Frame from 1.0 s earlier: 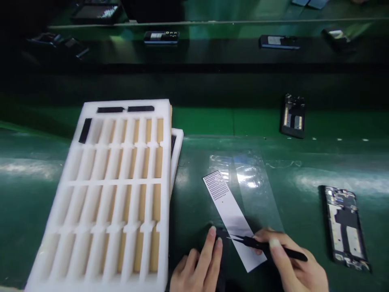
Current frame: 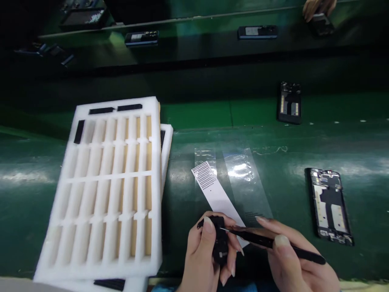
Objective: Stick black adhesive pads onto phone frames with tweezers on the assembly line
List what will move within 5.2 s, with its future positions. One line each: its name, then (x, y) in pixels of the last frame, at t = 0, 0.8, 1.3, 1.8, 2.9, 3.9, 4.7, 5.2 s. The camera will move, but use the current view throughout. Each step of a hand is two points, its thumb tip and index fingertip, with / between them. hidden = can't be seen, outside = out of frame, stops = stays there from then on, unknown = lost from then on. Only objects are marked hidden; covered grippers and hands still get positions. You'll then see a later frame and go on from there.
black tweezers: (274, 244) (349, 183) (261, 140) (258, 142) (327, 213) (333, 251) (370, 177) (242, 178)
bunch of small black parts: (217, 237) (192, 207) (227, 160) (222, 158) (246, 199) (239, 237) (197, 201) (219, 213)
white adhesive pad sheet: (219, 203) (219, 203) (219, 203) (219, 203) (219, 203) (219, 203) (219, 203) (224, 209)
left hand: (208, 216)/(232, 225) (204, 201)/(200, 192) (212, 168)/(224, 144) (213, 166)/(226, 145) (262, 206)/(276, 211) (259, 258)/(277, 241) (207, 205)/(205, 187) (200, 214)/(214, 189)
right hand: (273, 237)/(259, 223) (322, 179)/(308, 172) (264, 132)/(253, 139) (255, 138)/(246, 140) (318, 205)/(300, 200) (331, 240)/(306, 236) (318, 168)/(290, 166) (242, 174)/(235, 180)

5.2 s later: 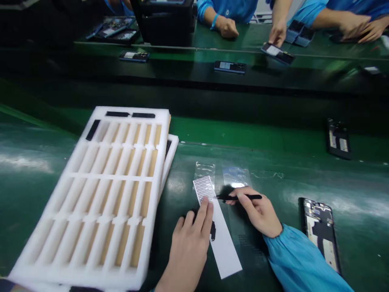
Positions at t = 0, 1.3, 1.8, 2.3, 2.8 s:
black tweezers: (239, 197) outside (354, 201) (354, 202) outside
bunch of small black parts: (212, 230) hidden outside (332, 291) outside
black phone frame: (320, 235) (320, 235) (332, 237) (325, 234) (323, 232)
white adhesive pad sheet: (218, 227) (221, 218) stops
right hand: (239, 194)/(232, 198) outside/(376, 193) (360, 197)/(329, 197) (358, 199)/(327, 205) outside

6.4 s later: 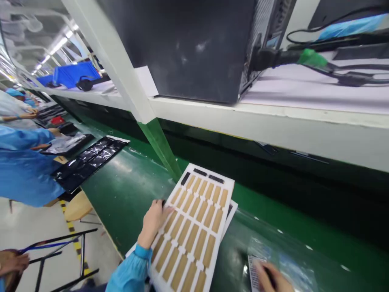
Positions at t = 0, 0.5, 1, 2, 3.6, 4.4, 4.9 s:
nearly empty white foam tray: (191, 227) hidden hidden outside outside outside outside
flat black plastic part: (185, 178) (185, 178) (185, 178) (264, 217) hidden (260, 220) hidden
left hand: (170, 206)/(166, 204) (190, 251)/(190, 245) (192, 203)/(189, 198) (270, 227)/(261, 219) (276, 238)/(265, 224) (267, 230)/(259, 222) (276, 225)/(267, 217)

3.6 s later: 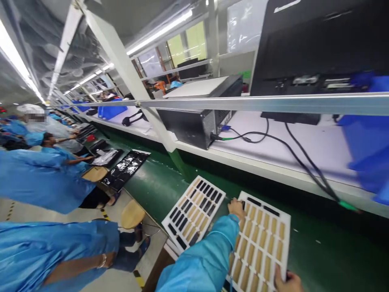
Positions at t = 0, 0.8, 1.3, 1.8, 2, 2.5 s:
nearly empty white foam tray: (258, 247) (254, 249) (251, 241) (254, 244) (255, 246) (256, 247)
left hand: (247, 210)/(243, 204) (244, 207)/(240, 203) (249, 204)/(245, 200) (216, 196)/(213, 195) (203, 197)/(201, 195) (201, 198)/(199, 194)
right hand: (277, 266)/(287, 274) (277, 263)/(282, 271) (277, 260)/(282, 266) (278, 261)/(281, 268) (277, 262)/(282, 270) (277, 262)/(283, 271)

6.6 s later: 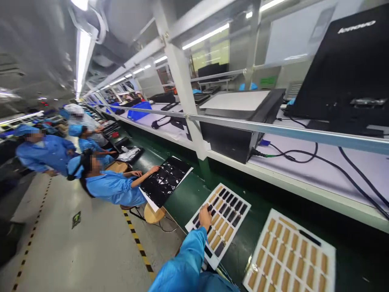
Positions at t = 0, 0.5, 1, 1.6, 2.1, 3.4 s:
nearly empty white foam tray: hidden hidden (284, 273) (279, 271) (277, 265) (286, 265)
flat black plastic part: (310, 238) (310, 238) (310, 238) (310, 238) (310, 233) (257, 206)

